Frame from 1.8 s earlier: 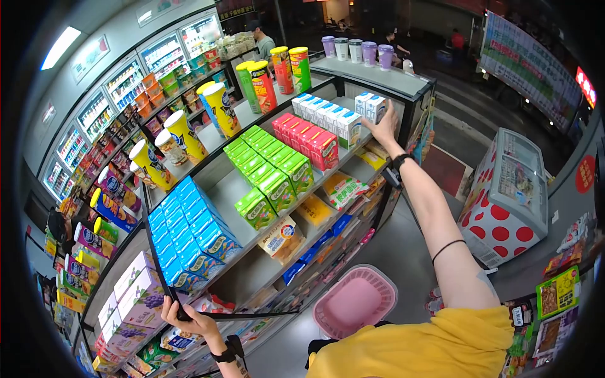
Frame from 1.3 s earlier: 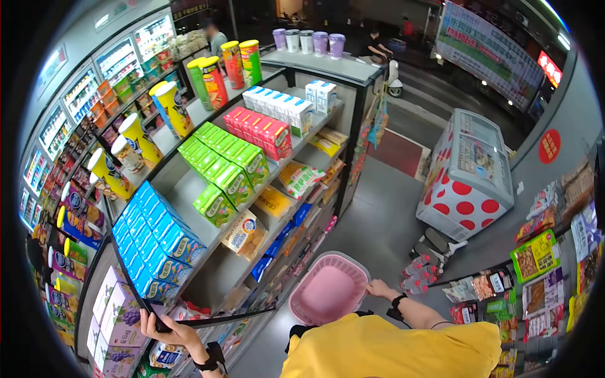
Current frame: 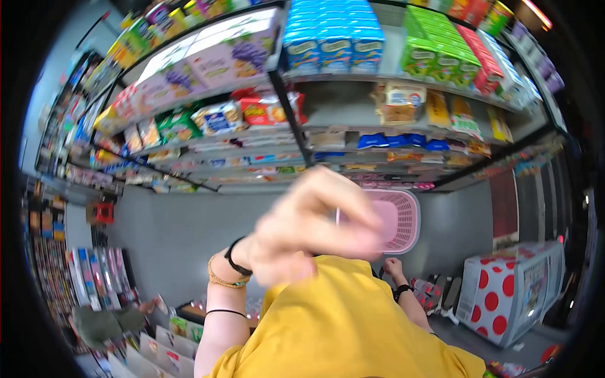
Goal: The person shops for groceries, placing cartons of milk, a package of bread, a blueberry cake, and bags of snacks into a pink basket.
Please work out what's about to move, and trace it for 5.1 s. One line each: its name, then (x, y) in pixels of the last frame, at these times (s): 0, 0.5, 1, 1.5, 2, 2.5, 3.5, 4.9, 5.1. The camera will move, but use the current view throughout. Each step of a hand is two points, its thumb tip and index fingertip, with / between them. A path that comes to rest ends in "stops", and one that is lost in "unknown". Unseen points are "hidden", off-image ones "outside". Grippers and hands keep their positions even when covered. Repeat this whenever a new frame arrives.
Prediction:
cream BRUTTO snack pouch: (404, 102) (404, 102) (404, 102) (404, 100) (400, 102) (409, 195) (367, 210) (406, 276) (408, 273)
left hand: (309, 269)/(367, 251) outside (406, 211)/(403, 188) (405, 117)/(381, 91) (398, 118)/(394, 101) (387, 199)/(394, 187) (348, 212)/(346, 203) (388, 101)/(386, 88) (387, 108)/(386, 95)
right hand: (385, 259)/(385, 259) (383, 246)/(382, 246) (389, 267)/(388, 266) (387, 292)/(386, 290) (390, 281)/(388, 280) (401, 239)/(416, 219) (369, 222)/(372, 211) (403, 282)/(406, 281) (405, 280)/(408, 278)

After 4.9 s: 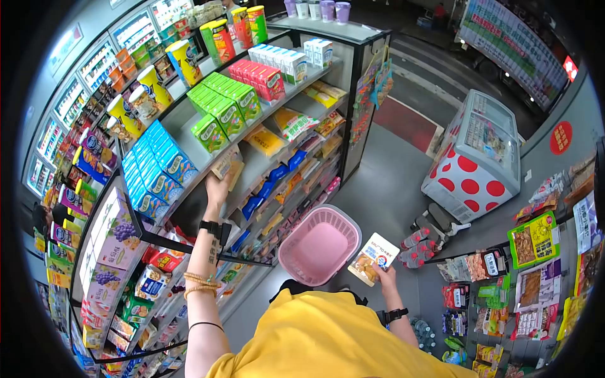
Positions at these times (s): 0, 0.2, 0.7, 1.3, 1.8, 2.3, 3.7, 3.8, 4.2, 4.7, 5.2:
cream BRUTTO snack pouch: (373, 259) (372, 256) (366, 245) (338, 239) (335, 249) (336, 264) (302, 255) (303, 257) (302, 260) (320, 250) (326, 253)
cream BRUTTO snack pouch: (228, 165) (229, 169) (252, 194) (301, 235) (309, 247) (317, 252) hidden hidden hidden hidden hidden
left hand: (230, 173)/(223, 165) (232, 179)/(225, 171) (256, 210)/(245, 192) (315, 252)/(314, 236) (312, 242)/(321, 237) (327, 252)/(327, 251) (293, 259)/(294, 254) (295, 258)/(295, 256) (300, 260)/(299, 255) (274, 292)/(269, 294) (274, 309)/(274, 312)
right hand: (374, 266)/(377, 262) (372, 263)/(375, 259) (367, 254)/(370, 246) (349, 242)/(346, 226) (346, 249)/(343, 232) (344, 256)/(346, 226) (309, 254)/(310, 251) (310, 256)/(310, 254) (313, 258)/(313, 256) (324, 250)/(324, 248) (329, 252)/(329, 249)

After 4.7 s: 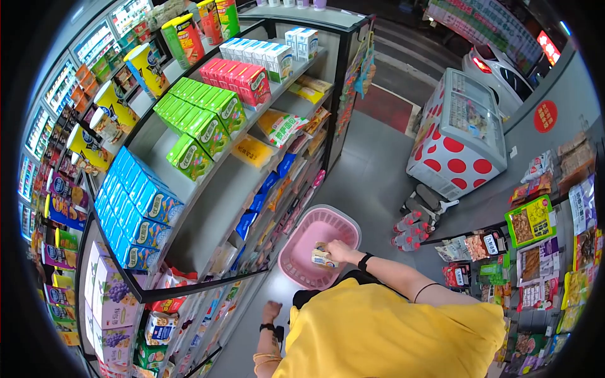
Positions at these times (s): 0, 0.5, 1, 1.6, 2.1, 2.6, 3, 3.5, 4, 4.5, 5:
cream BRUTTO snack pouch: (323, 256) (329, 256) (333, 252) (335, 246) (322, 237) stops
yellow-orange bread packet: (252, 151) (252, 151) (252, 151) (252, 151) (252, 151) (252, 151) (252, 151) (239, 146) (293, 247) (303, 259) (305, 256)
left hand: (282, 304)/(277, 306) (285, 320)/(286, 323) (290, 312)/(291, 314) (301, 325)/(302, 329) (327, 346)/(328, 348) (335, 347)/(336, 349) (317, 335)/(317, 337) (335, 338)/(336, 340) (340, 334)/(341, 336) (341, 342)/(342, 344) (333, 337)/(334, 339)
right hand: (330, 256)/(329, 254) (334, 256)/(332, 252) (341, 249)/(337, 245) (338, 243)/(335, 239) (325, 232)/(322, 230) (315, 234)/(316, 227) (260, 161)/(258, 147) (245, 158)/(240, 133) (302, 246)/(289, 242) (312, 269)/(303, 256) (296, 229)/(292, 229)

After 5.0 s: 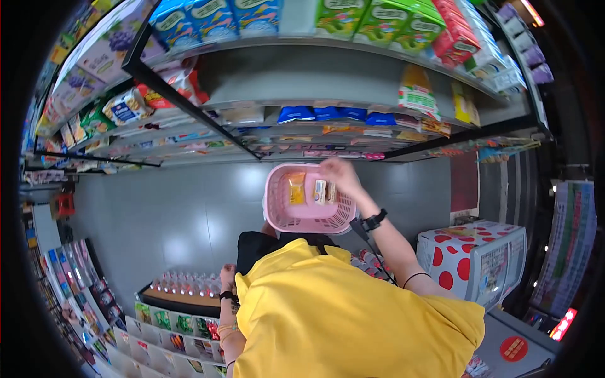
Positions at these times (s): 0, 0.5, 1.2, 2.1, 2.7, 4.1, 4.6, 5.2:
pizza bread packet with green and white label: (417, 92) (414, 88) (415, 98) (337, 210) (336, 208) (336, 208) (306, 207) (289, 194)
left hand: (234, 264)/(232, 265) (226, 252)/(225, 256) (233, 262)/(232, 264) (230, 257)/(228, 258) (229, 258)/(227, 259) (228, 256)/(225, 258) (229, 261)/(227, 263) (227, 270)/(225, 272)
right hand: (324, 172)/(322, 168) (415, 82)/(437, 85) (419, 89)/(425, 83) (335, 220)/(339, 206) (335, 220)/(339, 208) (334, 217)/(337, 206) (306, 211)/(310, 196) (314, 218)/(315, 211)

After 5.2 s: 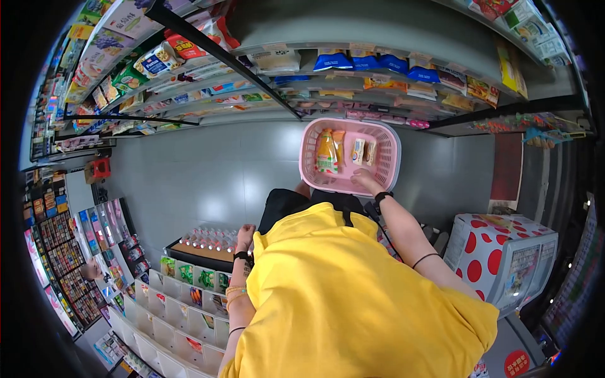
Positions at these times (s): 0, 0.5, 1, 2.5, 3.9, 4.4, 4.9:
left hand: (254, 225)/(252, 227) (262, 207)/(259, 208) (274, 227)/(270, 228) (303, 231)/(299, 232) (344, 218)/(326, 220) (337, 217)/(323, 218) (335, 212)/(320, 213)
right hand: (351, 178)/(353, 171) (367, 178)/(367, 176) (383, 181)/(380, 182) (418, 228)/(417, 225) (387, 225)/(400, 217) stops

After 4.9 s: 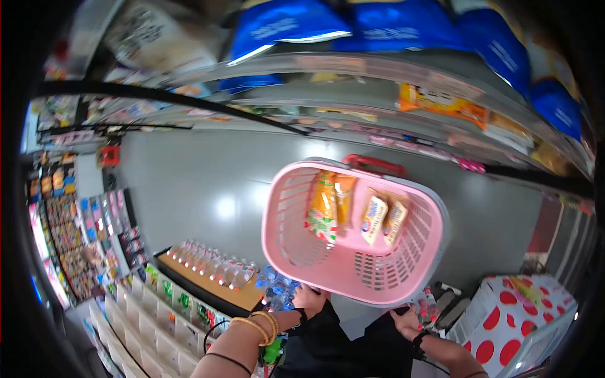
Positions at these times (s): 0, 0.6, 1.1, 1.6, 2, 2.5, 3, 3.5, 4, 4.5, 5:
left hand: (325, 290)/(304, 285) (318, 289)/(301, 287) (315, 289)/(299, 288) (315, 287)/(298, 285) (319, 283)/(299, 279) (318, 279)/(303, 272) (315, 285)/(293, 278) (314, 286)/(292, 281) stops

